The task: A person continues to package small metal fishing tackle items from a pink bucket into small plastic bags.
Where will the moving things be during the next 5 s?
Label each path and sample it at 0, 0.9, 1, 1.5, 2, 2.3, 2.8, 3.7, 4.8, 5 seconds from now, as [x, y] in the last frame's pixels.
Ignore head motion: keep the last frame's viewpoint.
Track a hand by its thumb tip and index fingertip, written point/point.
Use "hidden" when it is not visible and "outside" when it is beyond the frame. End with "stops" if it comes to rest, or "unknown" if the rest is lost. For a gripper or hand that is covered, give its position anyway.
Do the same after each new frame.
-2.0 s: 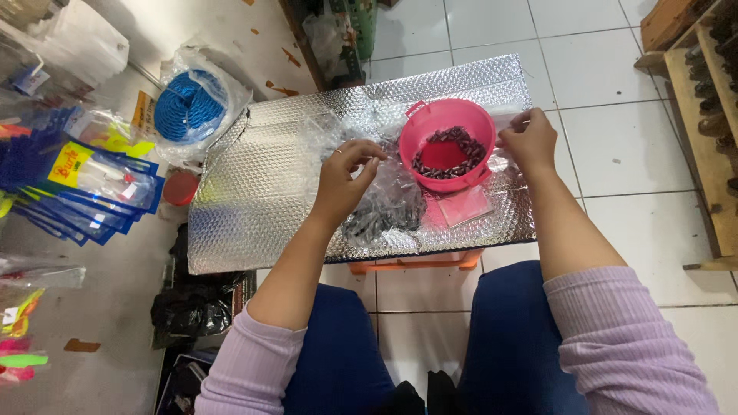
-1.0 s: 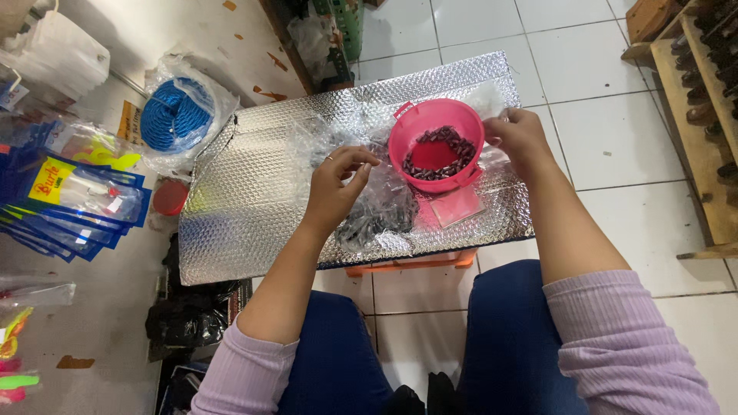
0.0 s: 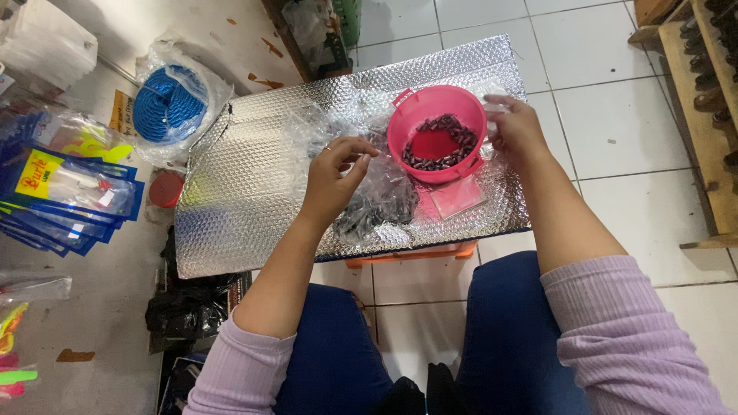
small clear plastic bag: [496, 110] [388, 139] [395, 139] [379, 133] [387, 156] [383, 157] [377, 146] [372, 145] [352, 150] [354, 145]
left hand: [370, 156]/[378, 155] [362, 138]/[362, 132] [347, 134]/[346, 129] [369, 140]/[357, 142] [398, 155]/[391, 144] [395, 158]/[388, 150] [357, 142]/[347, 129] [352, 162]/[371, 143] [332, 157]/[355, 140] [335, 152]/[356, 130]
right hand: [491, 120]/[488, 101] [403, 145]/[402, 133] [416, 125]/[416, 120] [390, 124]/[400, 123] [380, 137]/[398, 148] [374, 142]/[396, 154] [387, 144]/[393, 140] [391, 143]/[383, 132] [424, 123]/[417, 120] [428, 124]/[418, 118]

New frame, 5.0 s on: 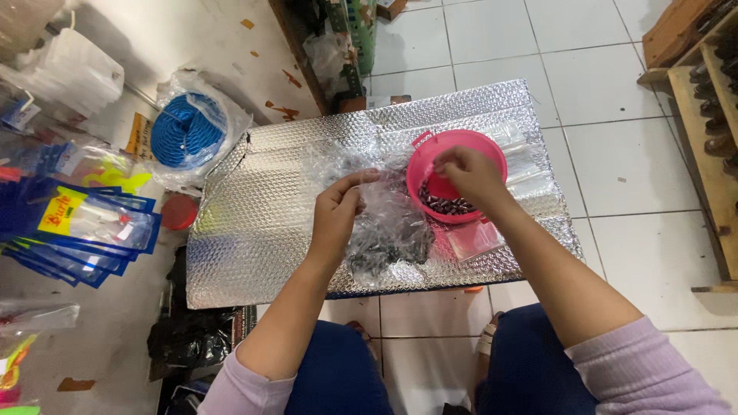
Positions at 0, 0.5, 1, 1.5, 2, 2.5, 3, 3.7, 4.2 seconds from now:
small clear plastic bag: [376, 191] [384, 193] [383, 193] [387, 195] [386, 193] [374, 209] [388, 201] [379, 195] [367, 205]
left hand: [357, 197]/[378, 177] [367, 191]/[383, 175] [366, 197]/[383, 177] [372, 196]/[387, 177] [380, 202]/[379, 194] [356, 209]/[379, 201] [385, 204]/[384, 189] [369, 194]/[378, 177] [351, 204]/[363, 187]
right hand: [447, 168]/[436, 161] [414, 197]/[426, 179] [424, 210]/[422, 195] [426, 205]/[425, 197] [431, 197]/[427, 193] [437, 194]/[430, 195] [384, 187]/[381, 181] [422, 144]/[418, 138] [441, 160]/[439, 154]

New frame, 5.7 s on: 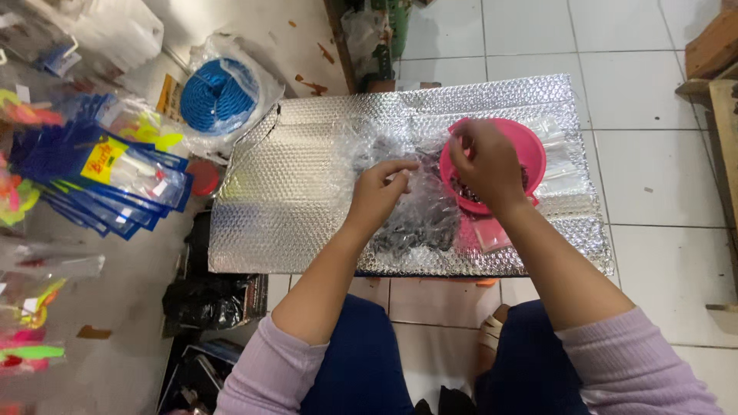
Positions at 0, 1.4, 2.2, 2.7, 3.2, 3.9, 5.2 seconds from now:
small clear plastic bag: [415, 180] [435, 176] [431, 175] [426, 171] [431, 165] [426, 171] [424, 164]
left hand: [406, 174]/[417, 165] [433, 168]/[441, 162] [428, 173]/[437, 158] [421, 170]/[429, 154] [424, 177]/[428, 152] [420, 174]/[427, 152] [411, 167]/[423, 143]
right hand: [452, 140]/[455, 135] [339, 307]/[348, 299] [483, 185]/[478, 185] [482, 177]/[476, 168] [438, 145]/[441, 131] [477, 191]/[473, 189] [437, 158]/[432, 141]

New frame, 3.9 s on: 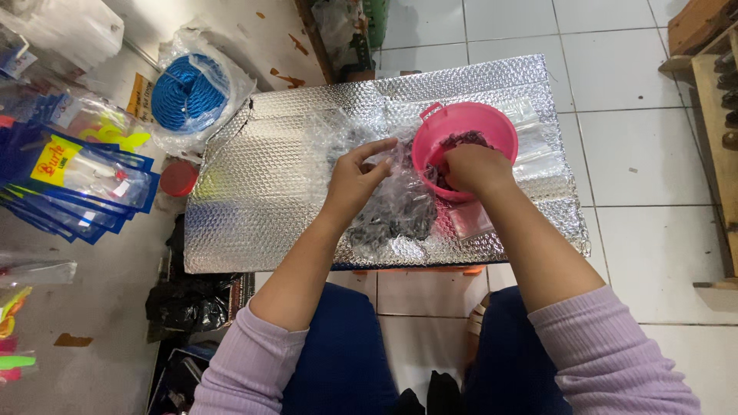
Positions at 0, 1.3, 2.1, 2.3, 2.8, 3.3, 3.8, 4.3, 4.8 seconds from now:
small clear plastic bag: [397, 159] [393, 152] [391, 139] [395, 141] [390, 141] [394, 142] [400, 149] [396, 149] [392, 149]
left hand: [391, 163]/[397, 140] [379, 156]/[390, 131] [368, 148]/[370, 106] [367, 146]/[372, 105] [366, 145]/[376, 113] [370, 146]/[381, 119] [381, 154]/[390, 127] stops
right hand: [453, 178]/[450, 176] [405, 145]/[399, 127] [387, 164]/[383, 156] [412, 143]/[402, 132] [456, 176]/[455, 175] [460, 167]/[455, 168] [423, 129]/[426, 119] [434, 149]/[431, 135] [440, 183]/[437, 167]

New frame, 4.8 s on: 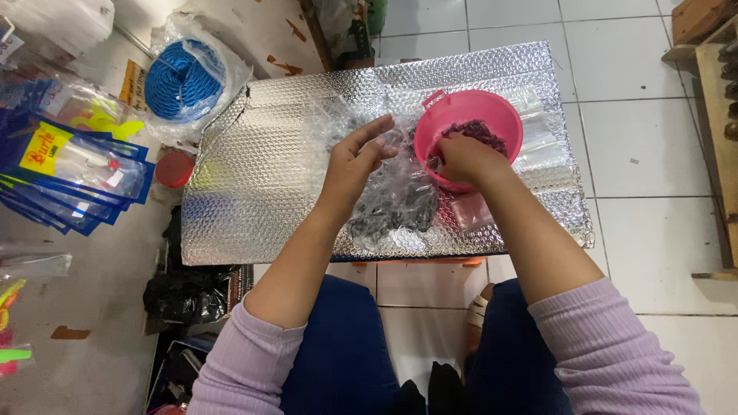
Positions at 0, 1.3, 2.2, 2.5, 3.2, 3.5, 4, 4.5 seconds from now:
right hand: [443, 174]/[439, 158] [448, 169]/[441, 165] [427, 105]/[422, 98] [437, 169]/[432, 156] [443, 171]/[438, 162] [448, 171]/[440, 164] [447, 163]/[442, 155] [408, 113]/[407, 102]

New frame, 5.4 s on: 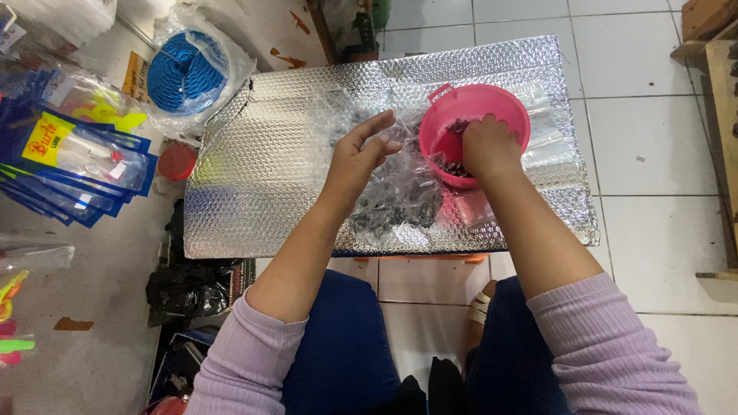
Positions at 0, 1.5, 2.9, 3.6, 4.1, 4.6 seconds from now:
right hand: [472, 144]/[479, 134] [460, 149]/[452, 146] [474, 150]/[470, 152] [410, 106]/[408, 106] [470, 156]/[466, 157] [472, 157]/[467, 158]

